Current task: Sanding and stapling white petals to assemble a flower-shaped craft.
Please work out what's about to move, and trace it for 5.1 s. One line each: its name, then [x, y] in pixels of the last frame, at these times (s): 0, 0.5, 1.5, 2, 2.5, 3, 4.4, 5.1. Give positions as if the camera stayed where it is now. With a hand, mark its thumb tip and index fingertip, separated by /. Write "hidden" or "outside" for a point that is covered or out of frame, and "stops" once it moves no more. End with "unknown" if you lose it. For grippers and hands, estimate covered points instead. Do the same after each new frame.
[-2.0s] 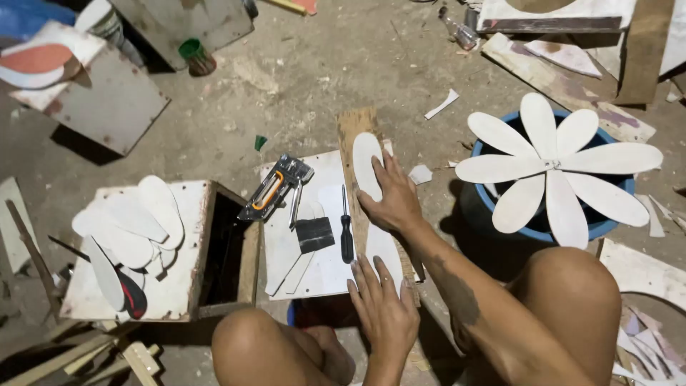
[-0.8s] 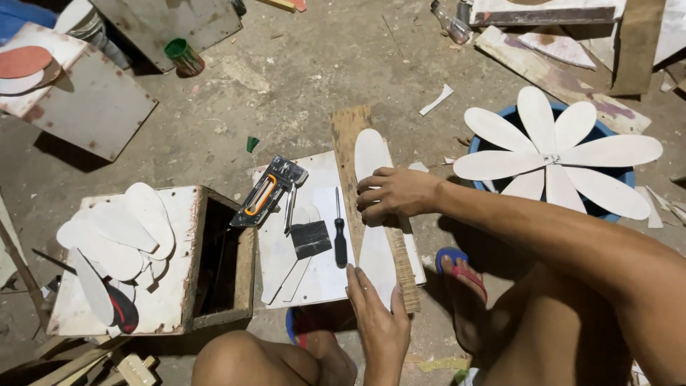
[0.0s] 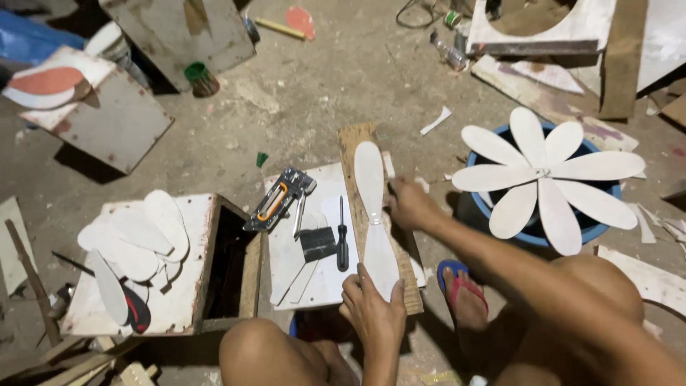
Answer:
stapled pair of white petals: [375, 220] [390, 215] [401, 216] [379, 221] [361, 259] [360, 256] [363, 211] [359, 250]
left hand: [401, 282]/[360, 265] [377, 279]/[360, 255] [422, 298]/[367, 260] [367, 282]/[374, 277] [318, 211]/[308, 201] [288, 207]/[287, 205] [368, 235]/[358, 218] [323, 211]/[329, 222]
right hand: [386, 198]/[387, 187] [412, 140]/[384, 160] [406, 143]/[406, 122] [392, 155]/[411, 129] [359, 261]/[348, 265] [355, 257]/[351, 262] [366, 202]/[358, 205] [357, 247]/[349, 253]

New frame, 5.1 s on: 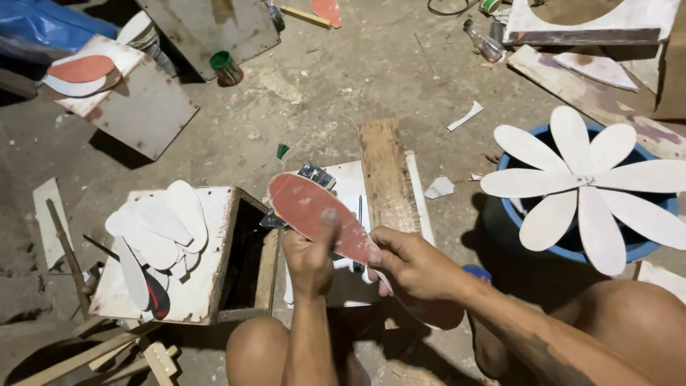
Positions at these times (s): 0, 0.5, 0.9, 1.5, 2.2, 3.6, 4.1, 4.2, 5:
stapled pair of white petals: [372, 257] [414, 212] [394, 220] [400, 224] [392, 221] [394, 231] [353, 215] [348, 212] [315, 187]
black sandpaper piece: [329, 246] [329, 246] [329, 246] [329, 246] [329, 246] [202, 284] hidden hidden hidden
left hand: [336, 214]/[342, 227] [359, 241]/[355, 232] [392, 277]/[378, 257] [408, 316]/[381, 282] [427, 306]/[406, 271] [223, 265]/[211, 270] [299, 282]/[278, 257] [307, 288]/[279, 264] [293, 294]/[279, 282]
right hand: [370, 253]/[362, 258] [404, 207]/[407, 191] [399, 209]/[404, 188] [402, 206]/[403, 193] [411, 208]/[411, 200] [382, 230]/[399, 228] [350, 211]/[349, 208] [344, 207]/[346, 204] [309, 185]/[311, 182]

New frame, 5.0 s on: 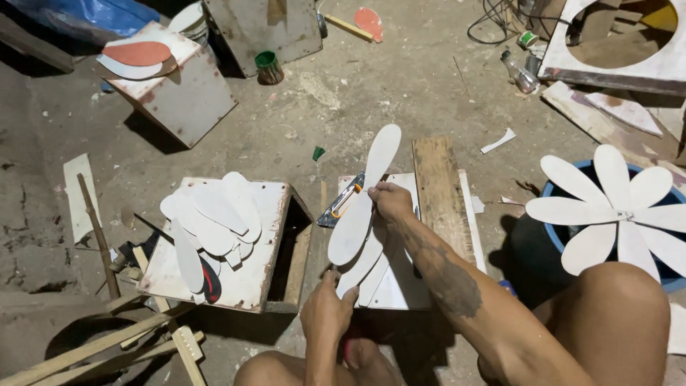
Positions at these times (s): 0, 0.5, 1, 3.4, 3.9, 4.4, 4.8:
stapled pair of white petals: [368, 192] [384, 186] [382, 207] [613, 194] [620, 209] stops
black sandpaper piece: hidden hidden [297, 329] hidden hidden [357, 267] [394, 260]
white petal with red back: [362, 259] [366, 293] [311, 269] hidden hidden [364, 204] [420, 206]
white petal with red back: [376, 274] [376, 274] [376, 274] [659, 264] outside [515, 173] [503, 213]
left hand: [355, 290]/[339, 278] [334, 324]/[337, 321] [289, 316]/[291, 310] unknown
right hand: [368, 190]/[370, 187] [387, 185]/[387, 185] [387, 213]/[392, 223] outside outside [470, 219]/[459, 206] [468, 263]/[451, 239]

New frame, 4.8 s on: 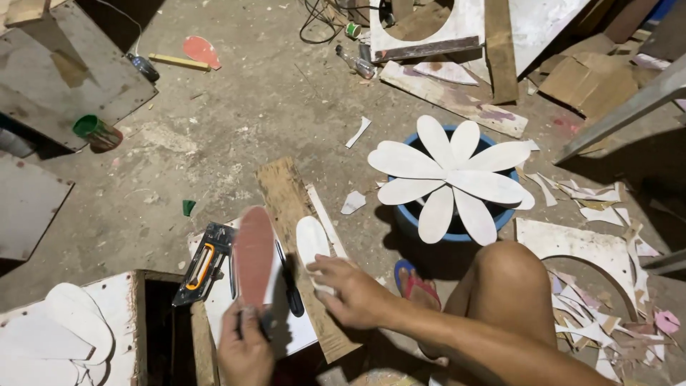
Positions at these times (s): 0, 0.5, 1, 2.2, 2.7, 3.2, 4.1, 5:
black sandpaper piece: [260, 320] [238, 295] [227, 297] [324, 308] outside [328, 333] [259, 294] [297, 350]
white petal with red back: [254, 261] [336, 227] [344, 221] [323, 271] [320, 281] [304, 281] [325, 319] [309, 296]
left hand: [250, 311]/[247, 301] [241, 301]/[225, 279] [264, 285]/[259, 274] [331, 342]/[333, 296] outside/[364, 381] [342, 375]/[351, 342] [294, 343]/[292, 295] [302, 372]/[289, 337]
right hand: [325, 295]/[304, 276] [336, 231]/[334, 231] [335, 213]/[340, 198] [317, 253]/[305, 245] [313, 262]/[303, 252] [308, 279]/[294, 275] [339, 267]/[288, 333] [302, 278]/[318, 302]

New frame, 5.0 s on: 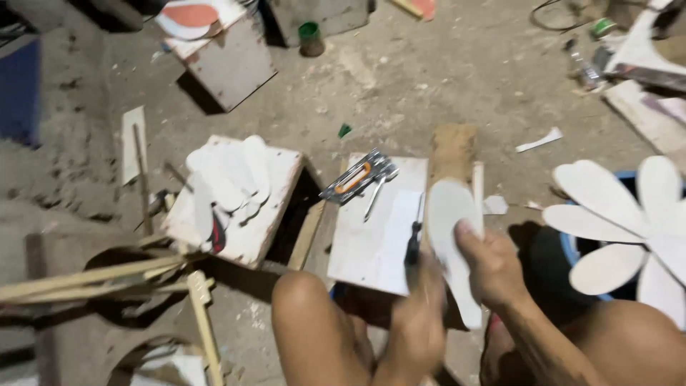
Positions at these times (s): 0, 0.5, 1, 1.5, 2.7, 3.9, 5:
black sandpaper piece: [431, 279] [454, 286] [478, 294] [332, 243] [399, 284] [449, 232] [387, 237]
white petal with red back: [454, 247] [465, 225] [533, 198] [399, 274] [479, 188] [533, 211] [599, 215]
white petal with red back: [468, 215] [468, 215] [468, 215] [468, 215] [457, 225] [486, 206] [533, 205]
left hand: [426, 298]/[430, 265] [444, 255]/[440, 218] [454, 314]/[456, 288] [342, 243]/[326, 231] [403, 298]/[399, 272] [468, 266]/[481, 226] [410, 246]/[392, 221]
right hand: [457, 229]/[459, 257] [473, 218]/[459, 218] [555, 195]/[549, 182] [408, 302]/[417, 305] [454, 217]/[480, 199] [490, 222]/[486, 216] [563, 201]/[568, 192]

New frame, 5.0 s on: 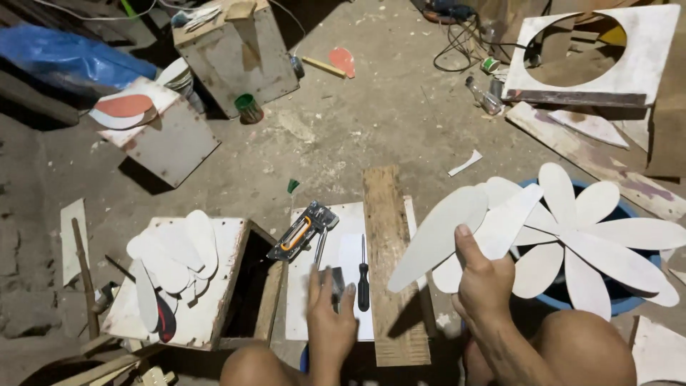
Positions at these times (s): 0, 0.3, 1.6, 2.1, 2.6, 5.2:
white petal with red back: [493, 234] [484, 236] hidden hidden hidden [408, 265]
white petal with red back: [439, 235] [431, 242] [267, 329] [287, 324] [262, 358] hidden
left hand: [352, 291]/[333, 270] [395, 293]/[401, 286] [277, 318]/[275, 323] [295, 330]/[292, 322] [284, 357]/[281, 360] unknown

